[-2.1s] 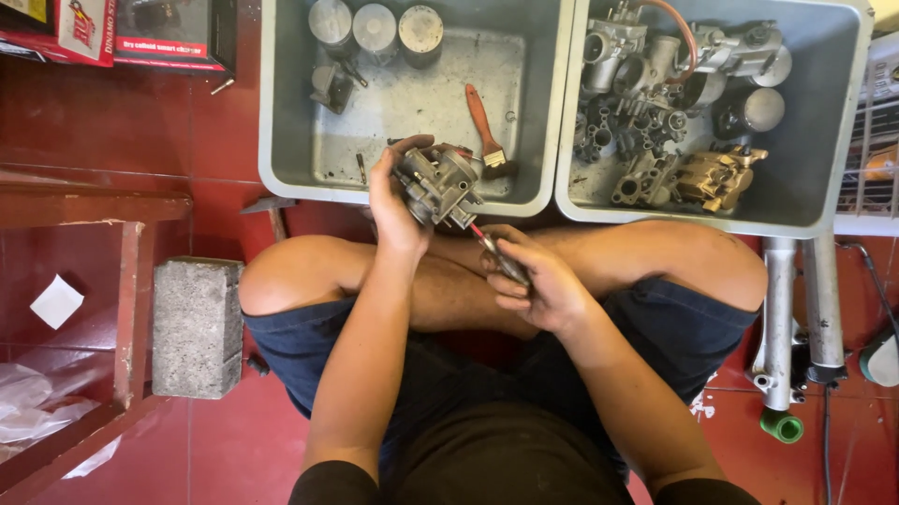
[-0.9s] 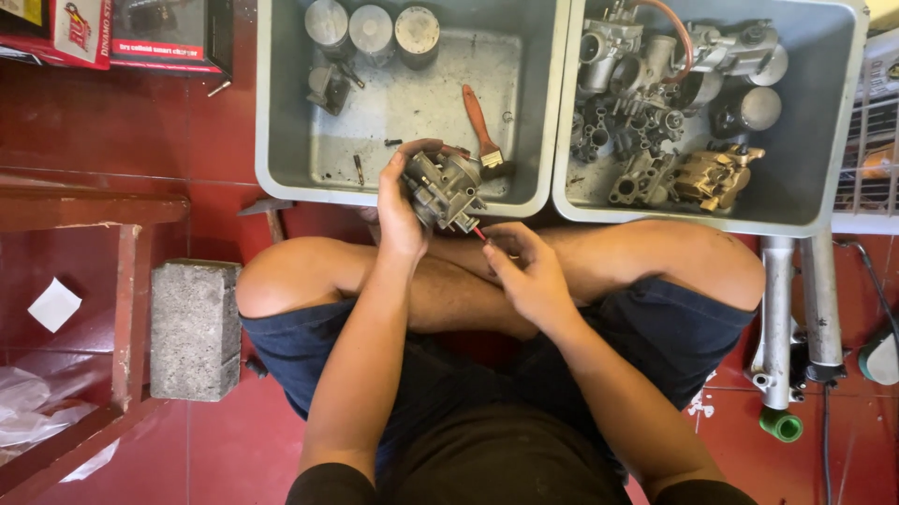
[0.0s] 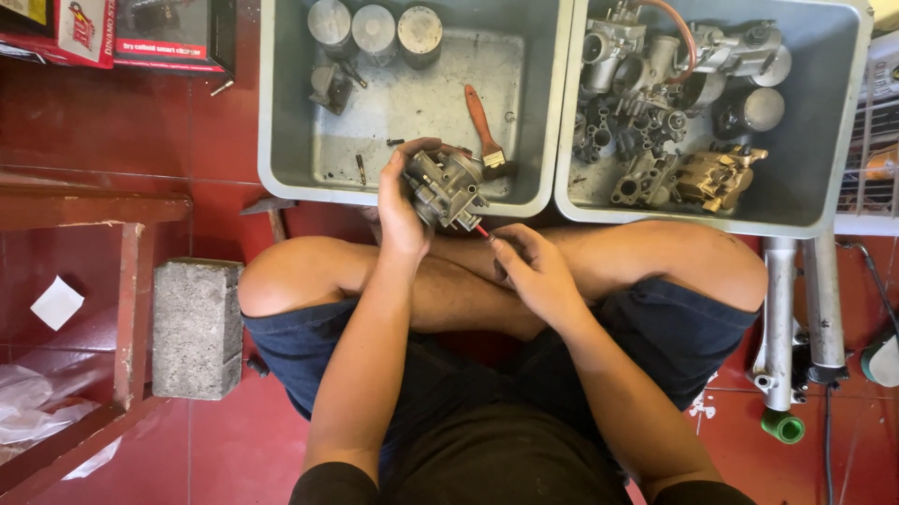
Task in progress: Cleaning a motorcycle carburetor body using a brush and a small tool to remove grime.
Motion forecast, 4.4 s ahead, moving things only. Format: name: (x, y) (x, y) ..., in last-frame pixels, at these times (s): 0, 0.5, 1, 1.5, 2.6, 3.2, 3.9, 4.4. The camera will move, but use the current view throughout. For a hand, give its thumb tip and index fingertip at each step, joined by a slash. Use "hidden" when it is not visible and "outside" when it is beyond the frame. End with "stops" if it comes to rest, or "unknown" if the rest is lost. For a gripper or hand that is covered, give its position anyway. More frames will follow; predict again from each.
grey metal carburetor body: (444, 188) (444, 183) (448, 187) (447, 188) (416, 174) stops
red-shafted screwdriver: (499, 247) (506, 240) (522, 235) (520, 240) (501, 254) (524, 236) (489, 205) (466, 184)
orange-handled paintbrush: (482, 129) (482, 129) (482, 129) (482, 129) (482, 129) (482, 129) (479, 124) (514, 103)
left hand: (397, 151)/(435, 134) (392, 149)/(430, 128) (442, 176)/(432, 136) (440, 168)/(440, 135) (372, 130)/(420, 141) (370, 129)/(417, 132) (372, 156)/(402, 137) (374, 155)/(400, 139)
right hand: (495, 245)/(487, 239) (491, 247)/(496, 228) (520, 230)/(514, 219) (522, 227)/(508, 225) (480, 271)/(491, 245) (516, 256)/(527, 222) (459, 167)/(479, 138) (479, 142)/(516, 100)

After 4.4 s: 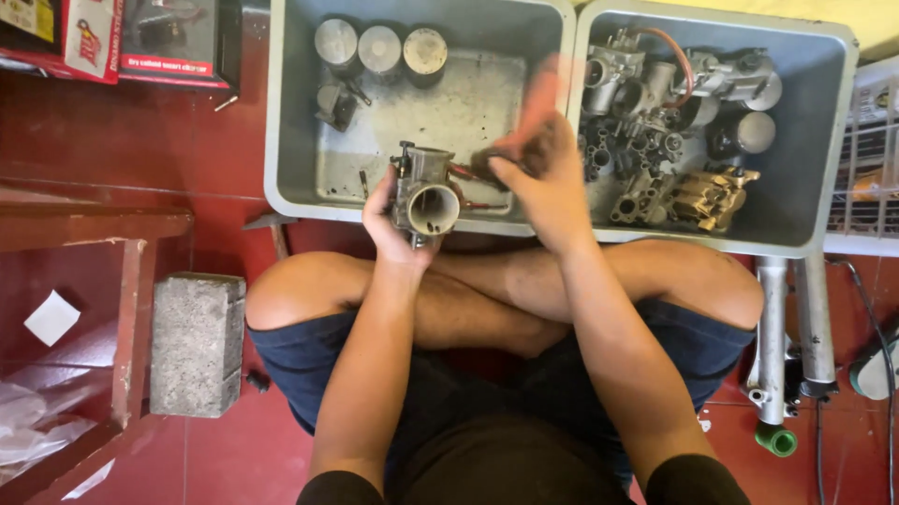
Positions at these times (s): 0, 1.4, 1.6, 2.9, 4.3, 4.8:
grey metal carburetor body: (426, 195) (459, 208) (458, 205) (459, 202) stops
orange-handled paintbrush: (525, 129) (541, 188) (535, 192) (529, 213) (544, 195) (552, 190)
left hand: (385, 175)/(411, 159) (429, 184)/(432, 174) (425, 182)/(430, 171) (428, 178)/(433, 168) (434, 180)/(434, 166) (438, 180)/(439, 169)
right hand: (491, 166)/(527, 126) (500, 226)/(507, 211) (491, 235)/(500, 219) (490, 219)/(507, 213) (501, 215)/(513, 200) (503, 208)/(518, 191)

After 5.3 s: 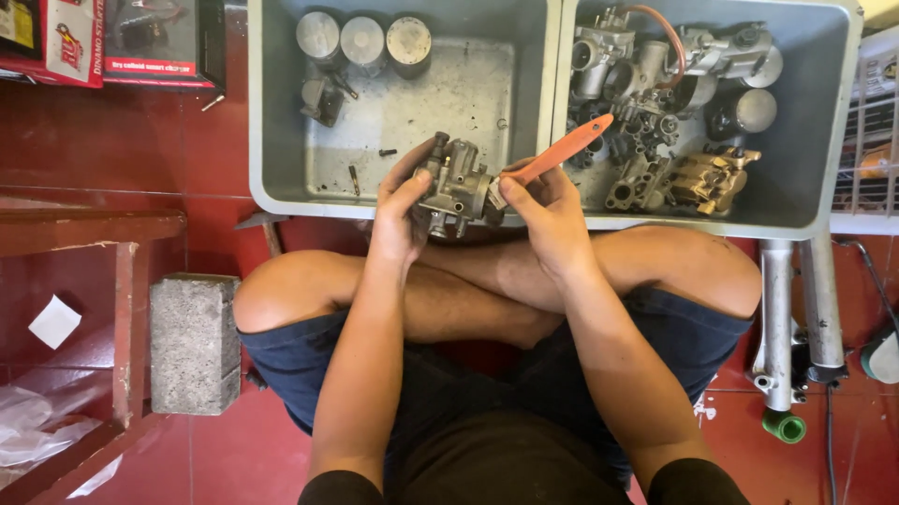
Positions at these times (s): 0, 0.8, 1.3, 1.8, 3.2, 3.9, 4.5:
orange-handled paintbrush: (541, 164) (536, 178) (552, 173) (556, 159) (538, 181) (541, 161) (545, 133)
left hand: (429, 176)/(435, 142) (410, 174)/(417, 148) (437, 196)/(437, 140) (409, 188)/(433, 133) (446, 172)/(440, 150) (448, 167)/(434, 145) (467, 156)/(464, 159)
right hand: (502, 183)/(511, 170) (524, 174)/(519, 181) (523, 177)/(525, 172) (516, 176)/(519, 169) (490, 209)/(506, 199) (500, 175)/(504, 168) (514, 150)/(515, 137)

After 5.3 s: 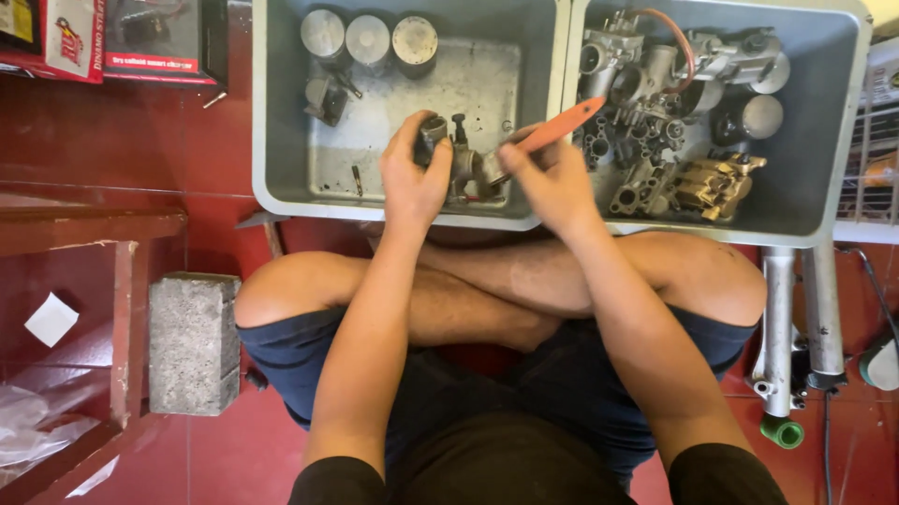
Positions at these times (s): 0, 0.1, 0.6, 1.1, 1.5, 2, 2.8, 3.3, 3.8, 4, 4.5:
orange-handled paintbrush: (537, 140) (531, 149) (540, 142) (529, 151) (551, 137) (549, 141) (561, 137) (552, 139) (536, 154) (539, 148) (542, 144)
right hand: (503, 152)/(506, 143) (498, 162)/(502, 151) (509, 151)/(512, 153) (496, 163)/(501, 156) (523, 137)/(522, 136) (523, 139)/(516, 140) (539, 133)/(533, 131) (531, 135)/(525, 150) (506, 161)/(507, 167) (506, 157)/(519, 171) (506, 164)/(512, 176)

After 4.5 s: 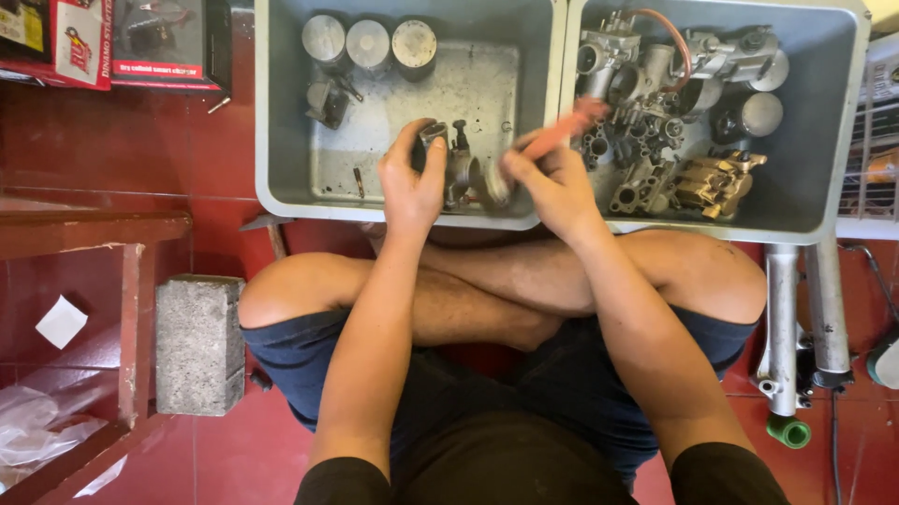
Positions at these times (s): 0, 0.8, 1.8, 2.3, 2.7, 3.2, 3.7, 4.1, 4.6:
grey metal carburetor body: (451, 161) (452, 161) (446, 174) (446, 176) (429, 159) (431, 150) (439, 156) (446, 160) (446, 156)
orange-handled paintbrush: (541, 144) (537, 150) (544, 151) (559, 146) (536, 153) (540, 150) (535, 155) (551, 144) (550, 141)
left hand: (440, 143)/(434, 123) (439, 144)/(436, 125) (431, 139)/(450, 124) (426, 142)/(451, 126) (391, 122)/(421, 125) (420, 119)/(392, 121) (419, 148)/(436, 105) (425, 145)/(445, 110) (417, 129)/(439, 111)
right hand: (505, 164)/(511, 177) (505, 161)/(506, 158) (519, 153)/(510, 150) (537, 148)/(522, 145) (506, 156)/(501, 152) (511, 151)/(506, 149) (498, 165)/(500, 160) (523, 142)/(514, 139) (526, 139)/(518, 148)

